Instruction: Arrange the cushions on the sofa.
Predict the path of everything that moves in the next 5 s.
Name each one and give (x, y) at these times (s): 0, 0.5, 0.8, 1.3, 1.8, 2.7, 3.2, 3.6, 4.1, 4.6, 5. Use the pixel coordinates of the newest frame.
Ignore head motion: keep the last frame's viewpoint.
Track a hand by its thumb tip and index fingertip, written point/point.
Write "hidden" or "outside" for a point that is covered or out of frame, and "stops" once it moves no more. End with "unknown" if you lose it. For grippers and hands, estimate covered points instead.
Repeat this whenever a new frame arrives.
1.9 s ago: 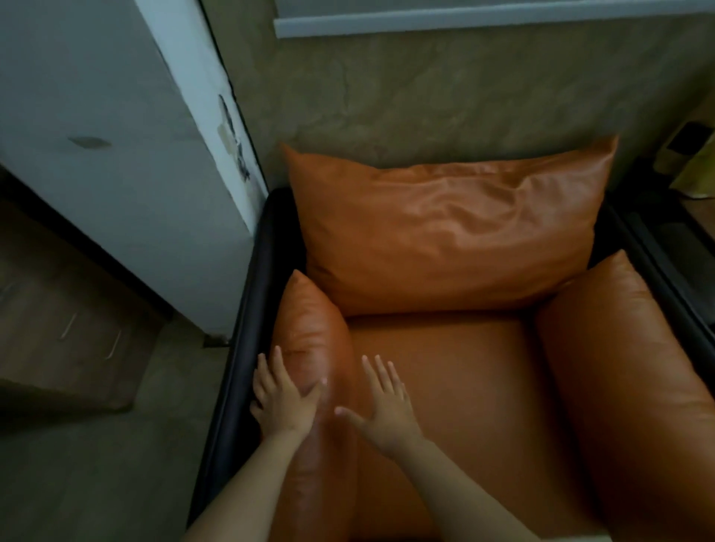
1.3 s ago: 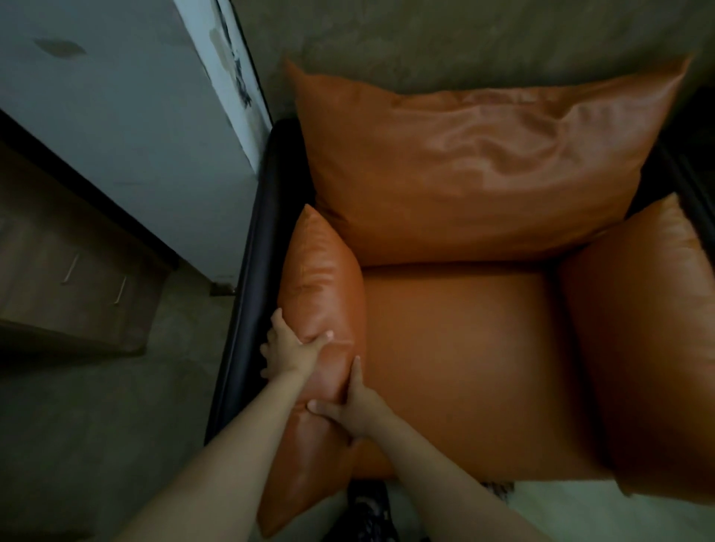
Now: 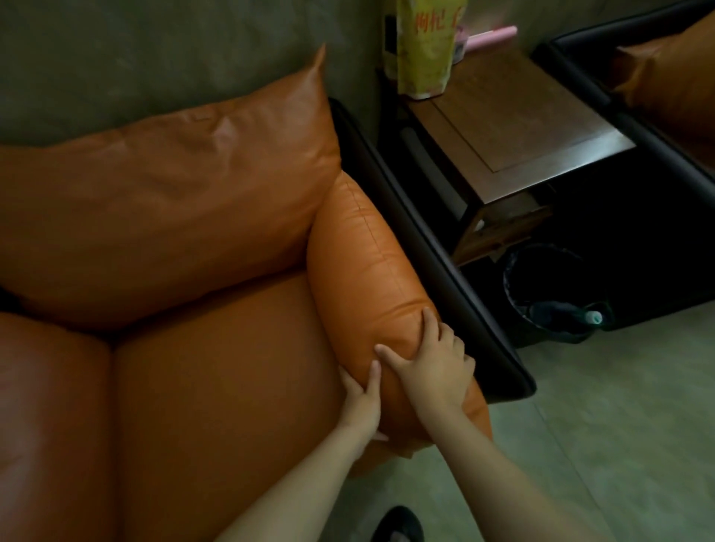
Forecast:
small orange leather cushion: (385, 307) (379, 321) (448, 396) (448, 396) (448, 396) hidden hidden hidden hidden hidden hidden
left hand: (376, 358)/(340, 357) (386, 351)/(341, 326) (416, 350)/(368, 279) outside unknown
right hand: (378, 341)/(432, 307) (401, 353)/(450, 310) (427, 340)/(489, 280) outside unknown

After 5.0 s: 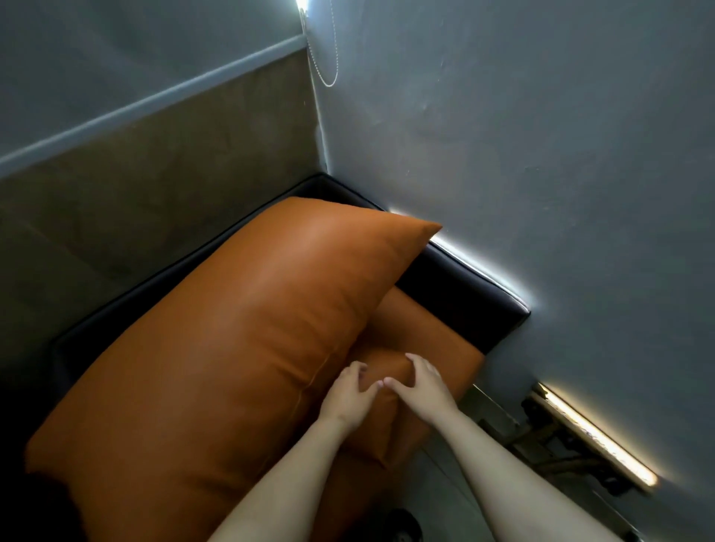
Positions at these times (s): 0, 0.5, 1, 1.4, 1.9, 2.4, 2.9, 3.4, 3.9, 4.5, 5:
small orange leather cushion: (374, 416) (374, 416) (374, 416) (360, 403) (361, 402) (343, 390) (338, 387) (337, 384) (350, 389) (395, 405) (425, 406)
large orange zippered cushion: (229, 363) (229, 363) (229, 363) (229, 363) (229, 363) (239, 323) (226, 313) (226, 314) (230, 315) (265, 330) (285, 339)
left hand: (383, 379)/(368, 365) (364, 377)/(355, 367) (395, 382)/(386, 372) (405, 378)/(395, 345) (394, 339)/(363, 295) (339, 315)/(325, 272) (325, 301)/(302, 254) (325, 302)/(302, 255) (329, 305)/(307, 256) (372, 327)/(342, 292) (439, 368)/(420, 339)
right hand: (384, 377)/(406, 351) (371, 375)/(394, 357) (394, 392)/(415, 382) (378, 402)/(398, 393) (364, 395)/(398, 386) (364, 394)/(393, 395) (362, 395)/(387, 397) (363, 393)/(380, 400) (386, 397)/(390, 408) (438, 408)/(441, 421) (480, 408)/(481, 421)

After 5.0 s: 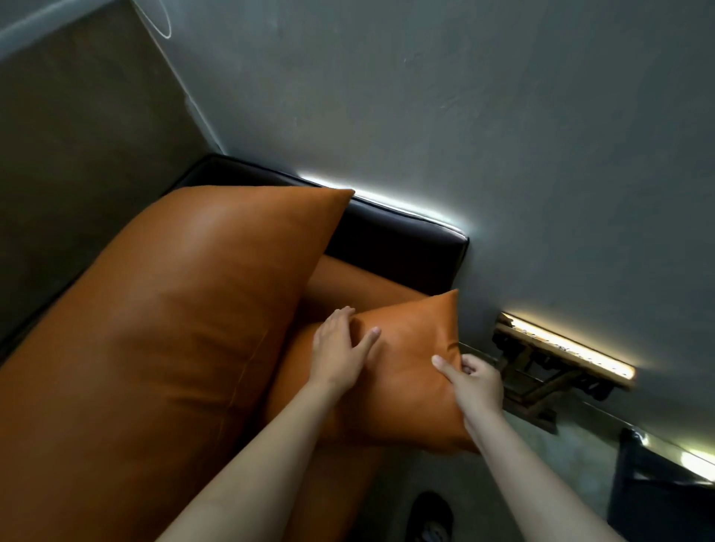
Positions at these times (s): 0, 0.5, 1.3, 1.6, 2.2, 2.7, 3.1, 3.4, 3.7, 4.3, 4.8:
small orange leather cushion: (374, 374) (389, 377) (381, 383) (381, 386) (387, 390) (388, 413) (414, 472) (440, 513) outside outside outside
left hand: (375, 326)/(350, 301) (389, 334)/(364, 317) (344, 337)/(322, 324) (339, 351)/(302, 350) (344, 365)/(289, 431) (341, 386)/(285, 447) (355, 413)/(294, 459) (384, 449)/(315, 465) (356, 476)/(293, 482) (192, 455)/(197, 471) outside
right hand: (432, 356)/(438, 370) (445, 345)/(467, 340) (347, 327)/(367, 317) (344, 331)/(367, 324) (346, 338)/(371, 329) (352, 348)/(382, 343) (381, 370)/(422, 378) (427, 390)/(475, 396) (417, 397)/(477, 402) (260, 319)/(355, 300) outside/(64, 312)

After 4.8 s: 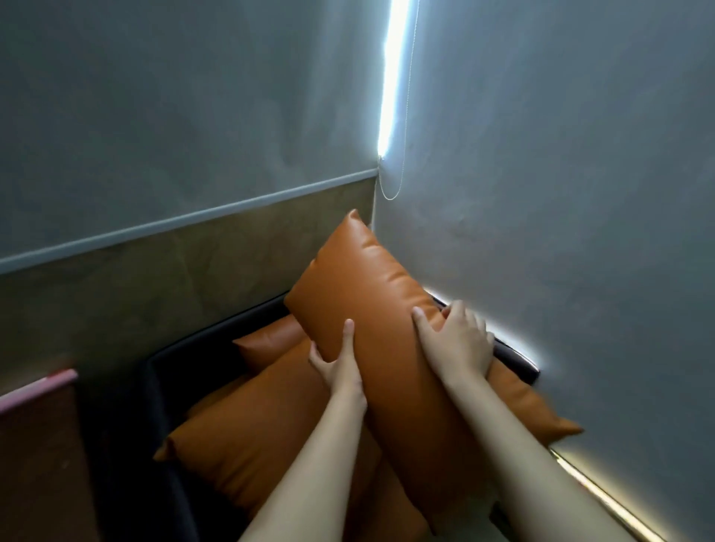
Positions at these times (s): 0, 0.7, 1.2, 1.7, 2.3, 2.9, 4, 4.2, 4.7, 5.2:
small orange leather cushion: (408, 374) (294, 430) (260, 449) (227, 461) (156, 504) (170, 484) (166, 460) (156, 455) (150, 424) (136, 420)
large orange zippered cushion: (279, 430) (279, 430) (279, 430) (279, 430) (279, 430) (279, 430) (369, 385) (365, 381) (366, 381) (363, 391)
left hand: (351, 319)/(317, 340) (227, 389)/(211, 418) (254, 381)/(180, 403) (200, 400)/(147, 424) (122, 443)/(79, 472) (153, 422)/(81, 465) (157, 419)/(92, 453) (142, 422)/(92, 443) (137, 370)/(98, 387) (157, 379)/(72, 382)
right hand: (418, 307)/(447, 314) (285, 382)/(320, 374) (246, 413)/(266, 411) (221, 412)/(261, 393) (193, 439)/(214, 426) (207, 409)/(214, 400) (209, 385)/(217, 393) (207, 387)/(212, 399) (215, 381)/(217, 390) (211, 395)/(221, 402)

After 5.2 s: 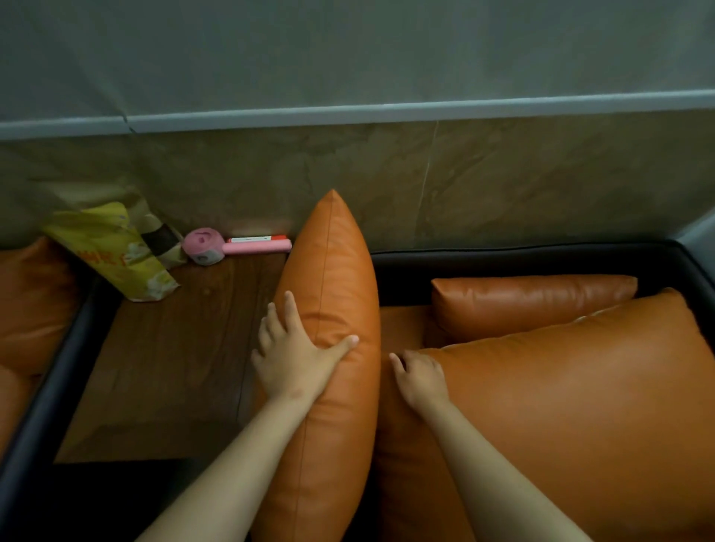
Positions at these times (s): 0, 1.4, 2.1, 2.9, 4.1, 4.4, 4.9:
small orange leather cushion: (322, 369) (298, 398) (306, 394) (316, 403) (369, 393) (402, 404) (404, 392)
large orange zippered cushion: (553, 425) (573, 489) (594, 532) outside outside outside outside
left hand: (355, 332)/(281, 288) (312, 365)/(251, 318) (317, 368)/(265, 321) (353, 415)/(270, 342) (401, 411)/(344, 330) (442, 415)/(388, 337) (427, 399)/(366, 352)
right hand: (393, 353)/(399, 360) (410, 478)/(423, 464) outside/(449, 528) outside outside outside outside

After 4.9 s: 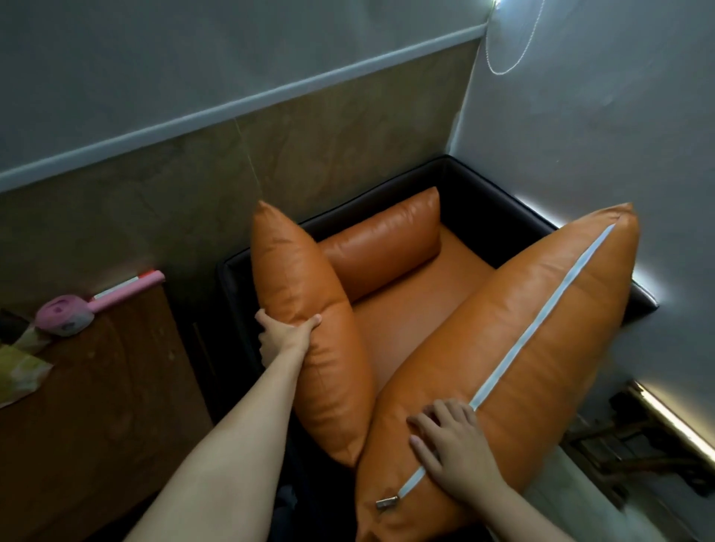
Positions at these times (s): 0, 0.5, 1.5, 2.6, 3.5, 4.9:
small orange leather cushion: (316, 333) (322, 352) (309, 323) stops
large orange zippered cushion: (503, 363) (502, 372) (491, 373) (497, 351) (475, 333) (440, 290)
left hand: (322, 314)/(265, 312) (316, 344)/(278, 340) (383, 341)/(365, 332) (514, 307)/(452, 283) (459, 283)/(407, 300) (414, 229)/(373, 216)
right hand: (412, 436)/(413, 423) (414, 442)/(414, 426) (440, 393)/(437, 360) (557, 335)/(588, 316) (525, 321)/(540, 336) (429, 229)/(446, 199)

